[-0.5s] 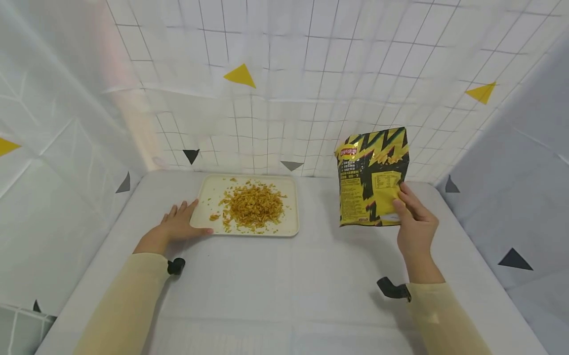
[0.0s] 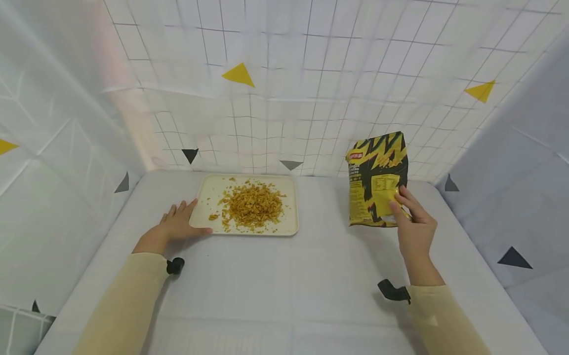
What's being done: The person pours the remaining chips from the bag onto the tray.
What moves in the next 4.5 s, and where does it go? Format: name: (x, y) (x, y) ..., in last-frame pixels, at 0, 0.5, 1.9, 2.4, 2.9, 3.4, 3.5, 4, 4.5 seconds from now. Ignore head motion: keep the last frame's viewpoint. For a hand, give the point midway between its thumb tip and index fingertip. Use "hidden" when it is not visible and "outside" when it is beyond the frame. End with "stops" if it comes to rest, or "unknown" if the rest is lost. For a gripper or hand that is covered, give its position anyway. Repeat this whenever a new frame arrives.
yellow and black chip bag: (377, 181) (380, 186) (371, 190) (352, 195) (339, 199) (346, 206) stops
right hand: (400, 199) (395, 201) (383, 203) (363, 208) (351, 213) (348, 221) (347, 221) (348, 215) (352, 215)

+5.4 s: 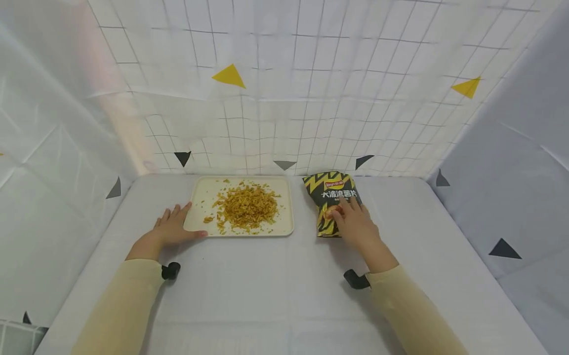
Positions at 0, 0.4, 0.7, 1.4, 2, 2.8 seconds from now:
right hand: (342, 205) (340, 209) (337, 211) (331, 211) (343, 208) (383, 201)

